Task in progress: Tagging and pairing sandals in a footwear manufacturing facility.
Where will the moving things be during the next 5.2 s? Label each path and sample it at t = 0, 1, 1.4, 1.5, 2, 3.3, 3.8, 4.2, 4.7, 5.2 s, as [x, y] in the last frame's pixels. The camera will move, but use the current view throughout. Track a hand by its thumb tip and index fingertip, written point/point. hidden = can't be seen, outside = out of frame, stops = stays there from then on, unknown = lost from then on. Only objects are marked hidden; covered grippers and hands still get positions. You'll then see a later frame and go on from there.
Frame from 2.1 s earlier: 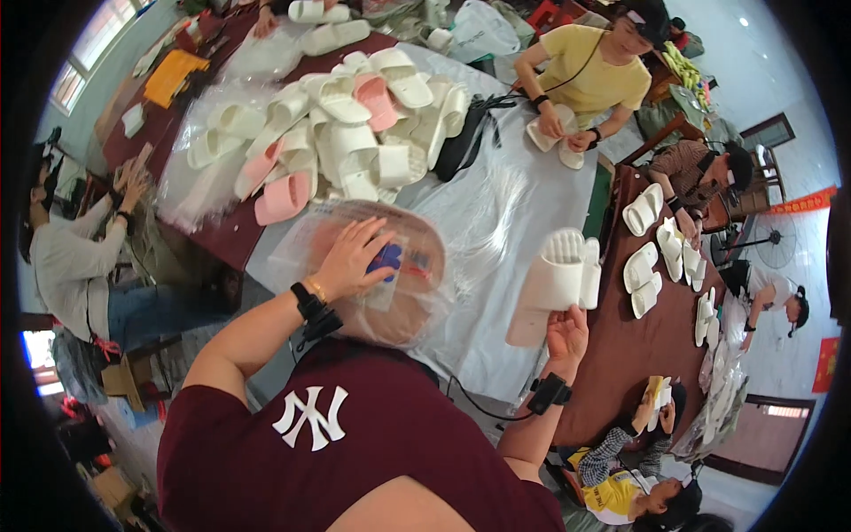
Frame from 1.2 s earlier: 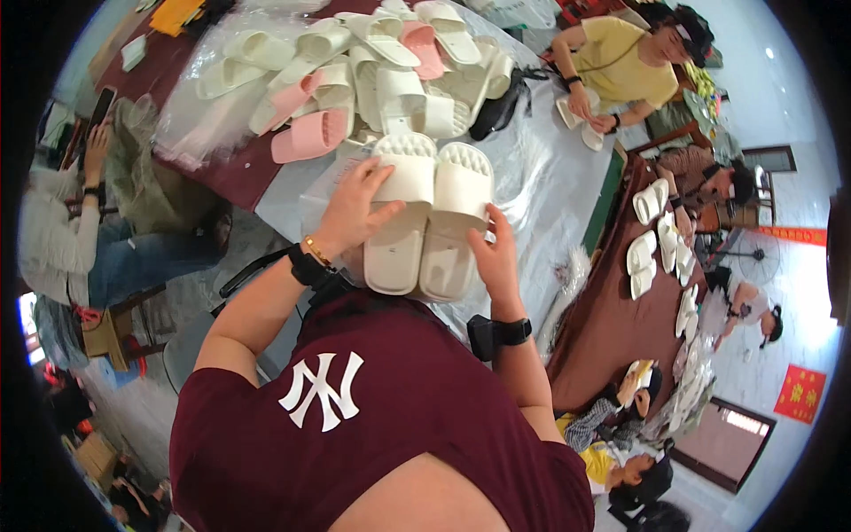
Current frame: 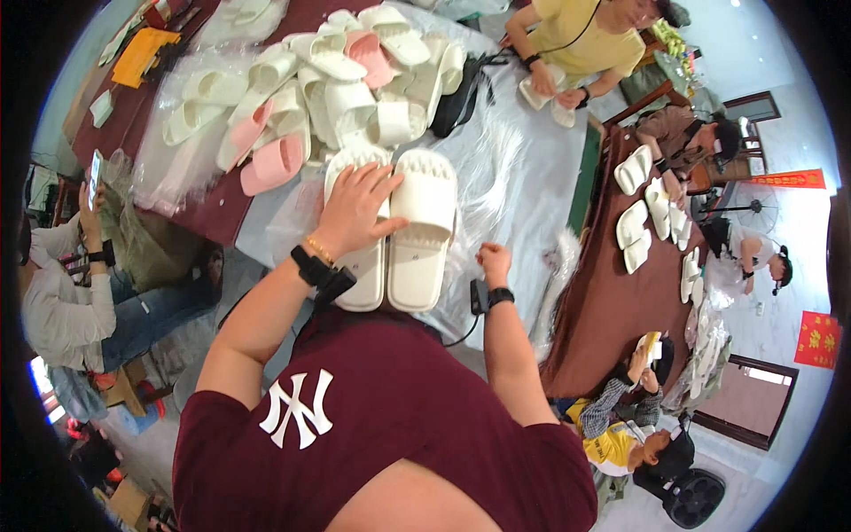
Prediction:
thin plastic loop tag fastener: hidden [443, 246] [403, 212] [394, 223] [381, 312] [390, 249] [380, 218] [384, 208] [388, 192] [418, 192]
left hand: [404, 221]/[397, 175] [432, 246]/[434, 234] [337, 171]/[353, 183] [328, 192]/[337, 211] [340, 301]/[328, 315] [349, 227]/[359, 233] [312, 178]/[312, 190] [332, 159]/[324, 172] [358, 146]/[355, 146] [382, 158]/[377, 157]
right hand: [481, 249]/[480, 244] [443, 255]/[438, 249] [456, 248]/[456, 243] [456, 252]/[455, 245] [422, 287]/[419, 283] [424, 259]/[422, 241] [447, 240]/[445, 227] [419, 248]/[421, 228] [407, 246]/[409, 223] [458, 216]/[456, 210]

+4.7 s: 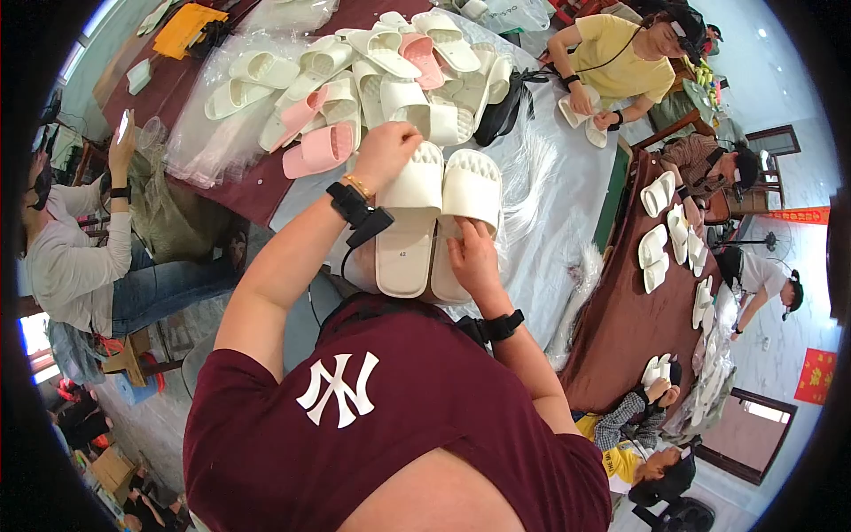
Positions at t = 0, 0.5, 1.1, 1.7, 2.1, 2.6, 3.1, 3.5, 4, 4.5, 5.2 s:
thin plastic loop tag fastener: [441, 186] [471, 190] [460, 188] [480, 182] [474, 179] [463, 158] [461, 155] [455, 155] stops
left hand: [418, 139]/[414, 139] [440, 154]/[434, 152] [449, 154]/[445, 155] [468, 154]/[469, 153] [459, 156]/[461, 155] [454, 159]/[459, 153] [454, 157]/[461, 141] [452, 156]/[460, 141] [452, 155]/[460, 140] [453, 159]/[462, 140] [449, 163]/[459, 139]
right hand: [453, 241]/[458, 219] [506, 217]/[504, 211] [452, 235]/[461, 217] [447, 234]/[459, 222] [479, 220]/[480, 210] [465, 163]/[467, 153] [468, 162]/[467, 152] [464, 162]/[463, 153] [463, 163]/[462, 153] [464, 162]/[462, 154] [461, 164]/[460, 159]

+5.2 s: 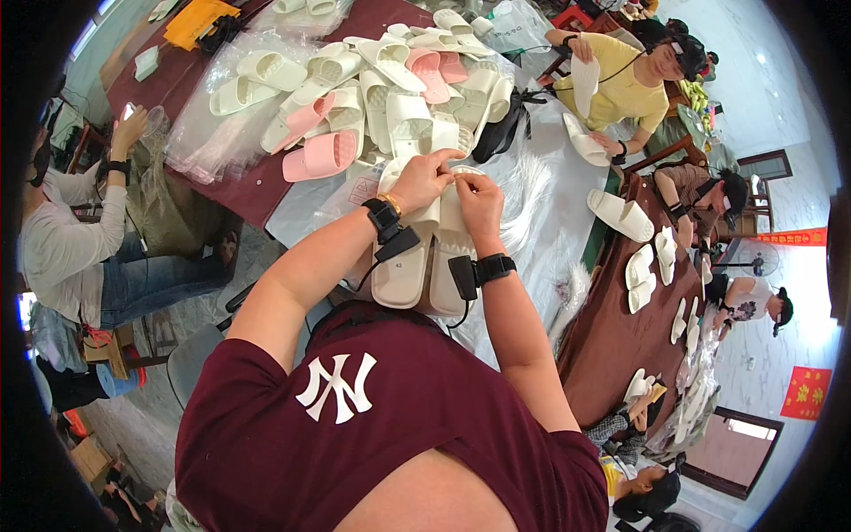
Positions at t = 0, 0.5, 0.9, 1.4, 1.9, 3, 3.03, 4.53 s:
pair of white slide sandals: hidden [638, 390] [638, 390] [638, 390] [638, 390] [547, 310] [546, 309] [427, 246]
thin plastic loop tag fastener: [453, 174] [454, 176] [462, 177] [464, 180] [486, 187] hidden hidden hidden
left hand: [450, 179]/[461, 156] [451, 178]/[458, 159] [457, 181]/[457, 176] [457, 187]/[451, 184] [462, 175]/[458, 173] [396, 168]/[397, 149] [393, 178]/[394, 158] [389, 200]/[378, 179]
right hand: [461, 180]/[460, 176] [458, 182]/[458, 179] [464, 181]/[464, 180] [465, 182]/[466, 184] [509, 188]/[503, 183] [543, 311]/[551, 315] [544, 308]/[551, 312] [481, 252]/[490, 232]

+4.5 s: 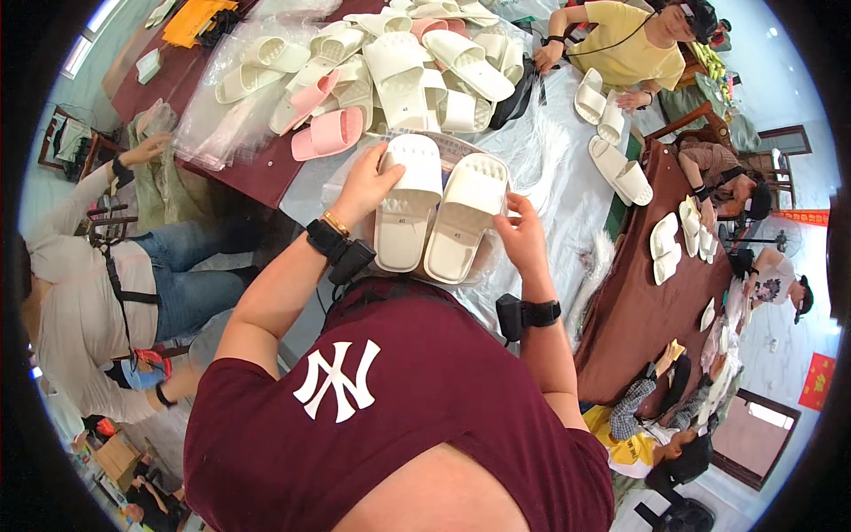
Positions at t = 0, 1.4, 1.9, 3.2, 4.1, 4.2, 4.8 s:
pair of white slide sandals: [437, 209] [454, 206] [453, 202] [446, 207] stops
thin plastic loop tag fastener: hidden hidden [540, 261] [439, 282] [430, 282] [430, 282] [433, 257]
left hand: [399, 167]/[388, 148] [422, 195]/[417, 149] [431, 189]/[436, 152] [425, 265]/[410, 278] [408, 266]/[394, 281] [408, 264]/[394, 279] [409, 217]/[399, 234]
right hand: [498, 216]/[507, 196] [516, 235]/[516, 231] [548, 262]/[545, 258] [462, 289]/[464, 298] [455, 284]/[461, 291] [454, 281]/[460, 289] [464, 268]/[466, 269]

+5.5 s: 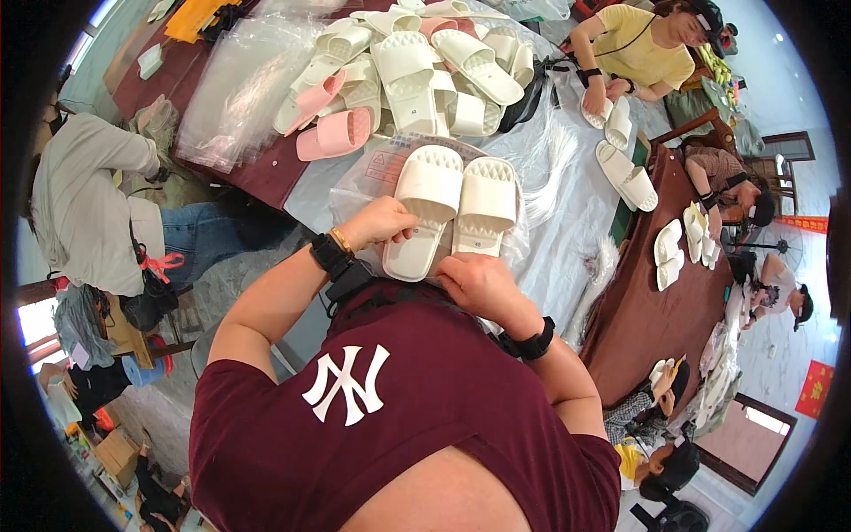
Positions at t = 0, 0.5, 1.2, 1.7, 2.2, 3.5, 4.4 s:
thin plastic loop tag fastener: [428, 257] [450, 225] [464, 164] [484, 152] [472, 152] [470, 157] [467, 164]
left hand: [416, 223]/[406, 237] [422, 203]/[406, 225] [415, 136]/[407, 144] [442, 120]/[442, 122] [463, 149]/[464, 150] [463, 152]/[464, 157] [462, 166]/[460, 168]
right hand: [443, 278]/[448, 275] [478, 239]/[475, 236] [519, 172]/[519, 176] [528, 161]/[523, 162] [486, 159]/[486, 154] [476, 164]/[477, 162] [473, 171]/[474, 171]

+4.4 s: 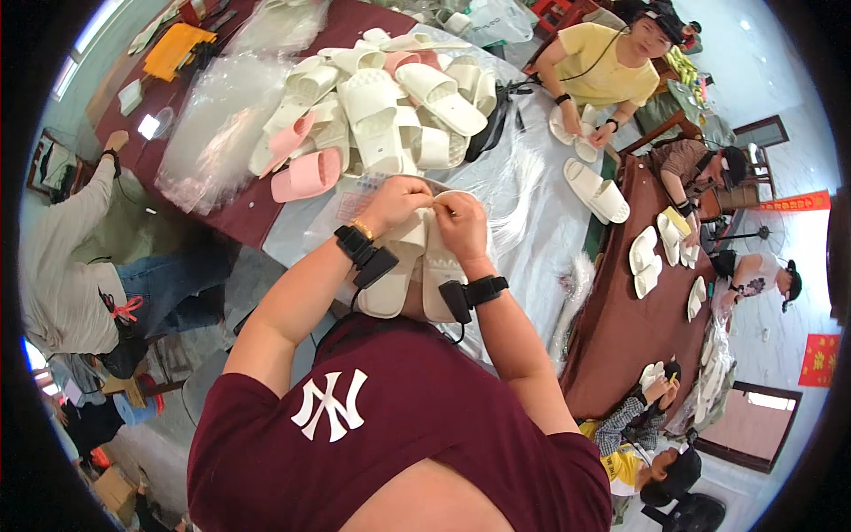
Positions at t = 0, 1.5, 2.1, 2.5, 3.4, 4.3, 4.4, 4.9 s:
thin plastic loop tag fastener: [433, 198] [435, 199] [455, 192] [444, 176] hidden hidden hidden hidden
left hand: [429, 201]/[428, 203] [430, 206]/[426, 204] [426, 188]/[425, 189] [450, 108]/[451, 119] [434, 219]/[434, 196] [416, 235]/[420, 214] [410, 235]/[414, 214] [409, 243]/[414, 220]
right hand: [440, 204]/[441, 204] [435, 212]/[438, 207] [482, 201]/[483, 192] [519, 277]/[517, 273] [552, 420]/[547, 425] [592, 343]/[593, 345] [621, 311]/[627, 309] [633, 273]/[654, 259]

